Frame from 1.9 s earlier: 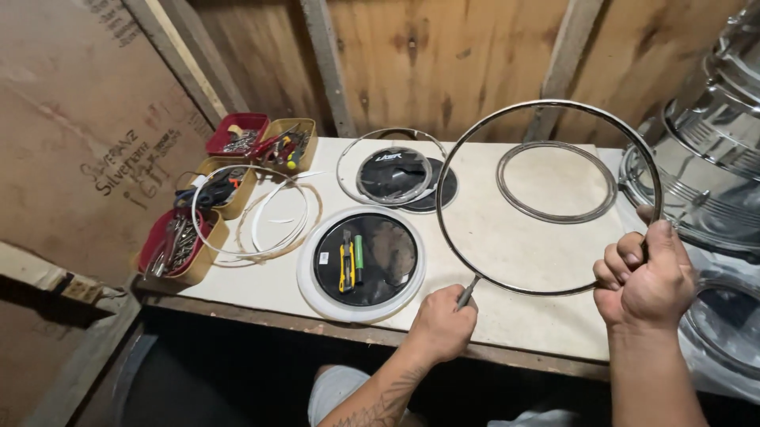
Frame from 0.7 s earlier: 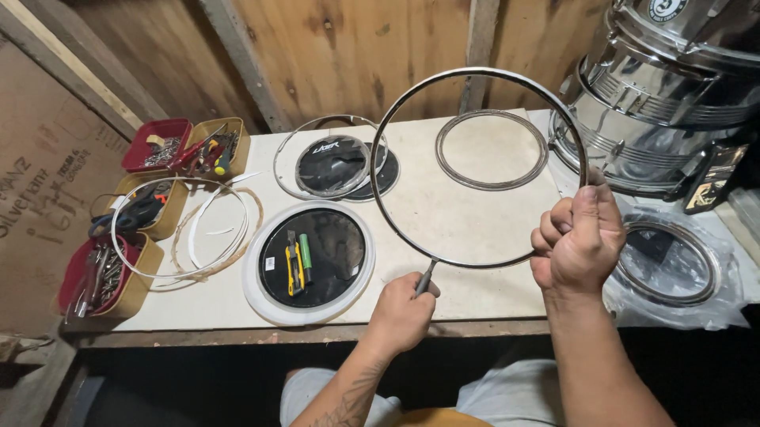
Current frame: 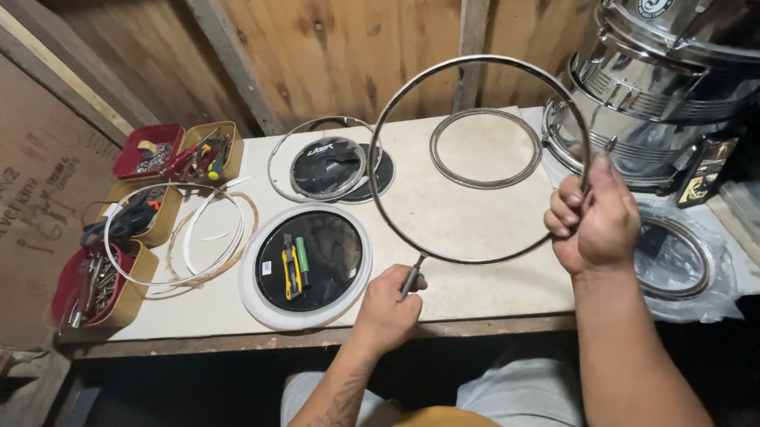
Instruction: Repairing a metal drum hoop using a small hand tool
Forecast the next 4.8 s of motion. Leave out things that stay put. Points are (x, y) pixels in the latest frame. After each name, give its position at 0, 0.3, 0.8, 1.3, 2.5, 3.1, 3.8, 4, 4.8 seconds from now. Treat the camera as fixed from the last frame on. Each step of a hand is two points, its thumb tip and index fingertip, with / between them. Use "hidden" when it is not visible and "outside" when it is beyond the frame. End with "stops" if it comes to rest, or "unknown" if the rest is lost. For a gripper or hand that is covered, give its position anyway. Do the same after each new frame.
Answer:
large chrome drum hoop: (480, 159) (487, 153) (483, 161) (484, 163) (491, 163) (490, 164) (498, 161) (497, 162) (493, 170)
small gray metal hand tool: (412, 276) (414, 274) (418, 272) (418, 275) (432, 280) (429, 279) (414, 271) (419, 274) (418, 276)
left hand: (411, 299)/(423, 286) (410, 298)/(425, 283) (413, 292)/(426, 289) (414, 295)/(432, 282) (428, 303)/(445, 293) (426, 298)/(439, 295) (409, 296)/(425, 282) (414, 297)/(430, 286) (415, 296)/(427, 290)
right hand: (600, 156)/(574, 151) (601, 160)/(579, 152) (596, 169)/(575, 165) (595, 173)/(574, 169) (602, 182)/(581, 175) (602, 186)/(581, 181) (614, 175)/(596, 167) (613, 178)/(593, 169) (601, 181)/(585, 176)

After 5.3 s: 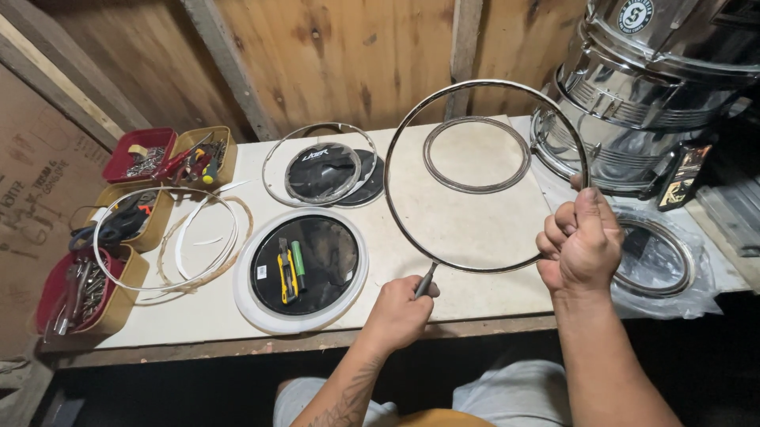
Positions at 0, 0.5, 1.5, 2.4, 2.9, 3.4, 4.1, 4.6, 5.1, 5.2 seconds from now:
large chrome drum hoop: (487, 176) (487, 176) (485, 178) (487, 179) (486, 180) (456, 177) (452, 187) (452, 186) (460, 184) (461, 185)
small gray metal hand tool: (425, 282) (423, 283) (424, 285) (434, 286) (431, 285) (413, 281) (408, 285) (403, 285) (414, 283) (414, 283)
left hand: (421, 300)/(436, 297) (419, 301)/(432, 298) (421, 302)/(431, 304) (430, 307)/(446, 302) (430, 305)/(442, 301) (413, 298)/(421, 302) (408, 299)/(412, 306) (399, 303)/(404, 306) (411, 301)/(424, 295) (411, 301)/(424, 297)
right hand: (590, 188)/(572, 182) (588, 188)/(575, 182) (583, 192)/(568, 188) (586, 199)/(571, 191) (584, 199)/(570, 192) (576, 215)/(548, 197) (572, 204)/(531, 203) (545, 176)/(530, 199) (556, 181)/(542, 215) (555, 183)/(541, 215)

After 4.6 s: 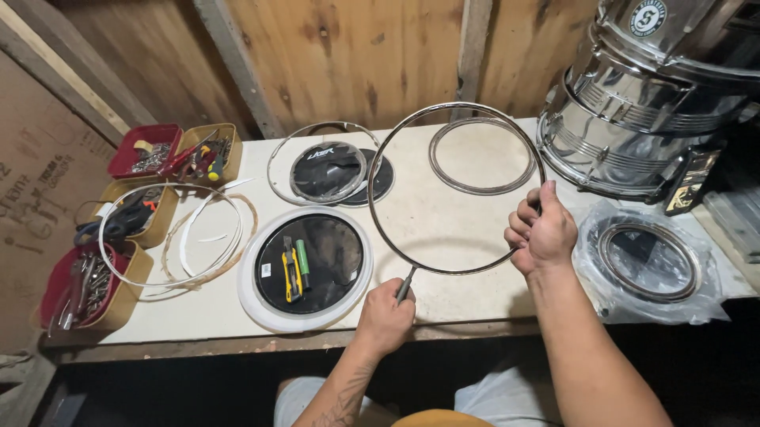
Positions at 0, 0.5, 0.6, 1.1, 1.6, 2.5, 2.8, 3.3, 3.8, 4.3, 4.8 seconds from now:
large chrome drum hoop: (457, 187) (466, 185) (467, 186) (469, 190) (469, 188) (471, 183) stops
small gray metal hand tool: (406, 286) (418, 284) (418, 285) (415, 288) (426, 288) (420, 289) (422, 289) (424, 288) (422, 287) (427, 287) (419, 286)
left hand: (403, 304)/(408, 307) (415, 303)/(427, 296) (415, 302)/(427, 298) (413, 305)/(423, 301) (423, 305)/(435, 304) (416, 308)/(425, 310) (420, 308)/(434, 302) (423, 305)/(435, 301) (420, 304)/(434, 299) (425, 304)/(436, 304) (417, 302)/(425, 304)
right hand: (551, 179)/(536, 201) (563, 184)/(548, 217) (562, 186)/(547, 217) (565, 191)/(548, 218) (567, 196)/(549, 227) (572, 191)/(555, 220) (574, 194)/(554, 224) (567, 199)/(549, 229) (572, 195)/(553, 221) (569, 202)/(548, 232) (563, 204)/(537, 226)

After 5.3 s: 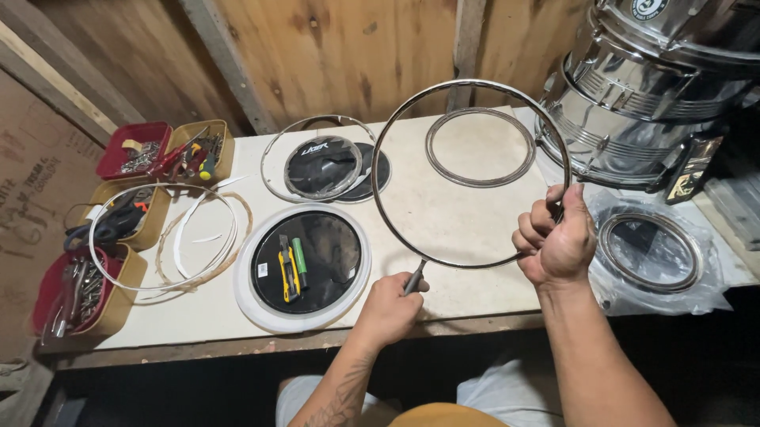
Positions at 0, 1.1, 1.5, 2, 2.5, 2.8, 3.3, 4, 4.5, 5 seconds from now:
small gray metal hand tool: (414, 279) (423, 281) (425, 285) (432, 283) (424, 282) (411, 276) (414, 278) (421, 283) (427, 286) (427, 286)
left hand: (412, 299)/(425, 288) (423, 297)/(432, 297) (422, 305)/(437, 296) (429, 302)/(443, 299) (423, 300)/(432, 300) (407, 295)/(420, 284) (412, 294)/(422, 292) (420, 298)/(429, 299) (424, 306)/(438, 300) (424, 304)/(439, 294)
right hand: (580, 184)/(553, 197) (580, 190)/(553, 204) (584, 192)/(557, 209) (581, 196)/(553, 218) (582, 193)/(555, 208) (596, 188)/(566, 184) (592, 190)/(564, 189) (587, 193)/(559, 191) (583, 193)/(559, 199) (588, 194)/(564, 198)

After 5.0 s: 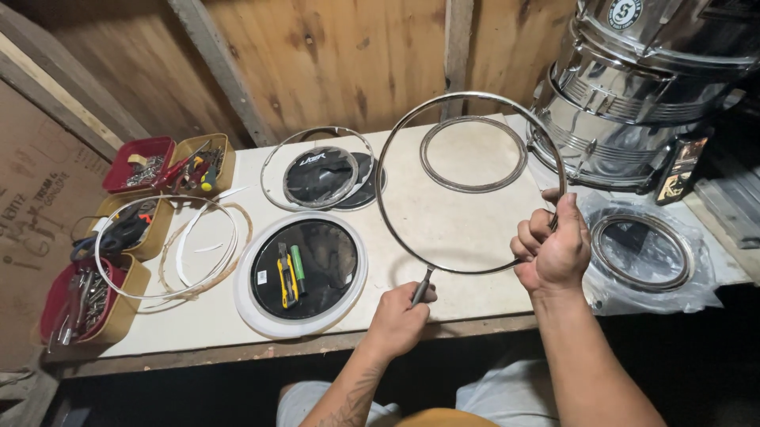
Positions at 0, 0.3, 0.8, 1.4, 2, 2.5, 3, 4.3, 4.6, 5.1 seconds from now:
right hand: (571, 195)/(549, 200) (566, 197)/(543, 202) (573, 196)/(550, 200) (579, 191)/(555, 193) (573, 190)/(549, 195) (570, 192)/(546, 197) (569, 198)/(546, 203) (561, 202)/(537, 200) (577, 193)/(556, 183) (573, 193)/(550, 184)

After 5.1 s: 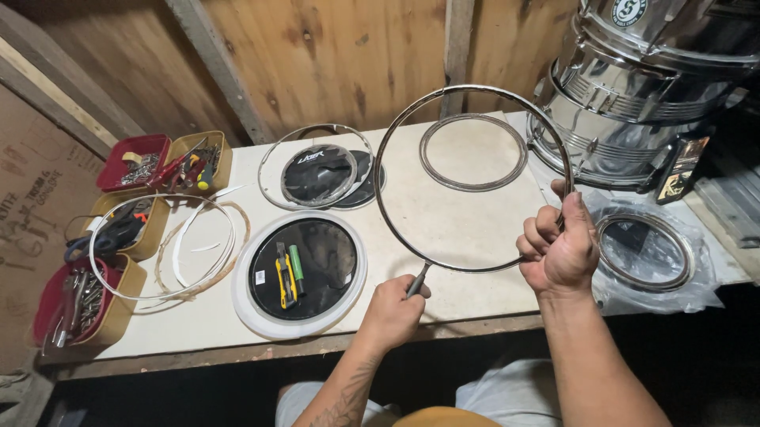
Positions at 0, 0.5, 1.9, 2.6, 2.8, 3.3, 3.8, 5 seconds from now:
small gray metal hand tool: (418, 282) (417, 288) (429, 289) (432, 290) (430, 290) (436, 291) (429, 295) (412, 289)
left hand: (414, 299)/(428, 295) (415, 306)/(430, 298) (426, 309)/(441, 305) (428, 311)/(445, 301) (428, 308)/(438, 309) (434, 312)/(449, 305) (429, 316)/(438, 313) (409, 307)/(418, 305)
right hand: (577, 193)/(554, 183) (577, 192)/(555, 189) (570, 196)/(550, 193) (573, 198)/(551, 193) (570, 200)/(548, 195) (568, 204)/(547, 200) (575, 207)/(552, 201) (586, 191)/(566, 188)

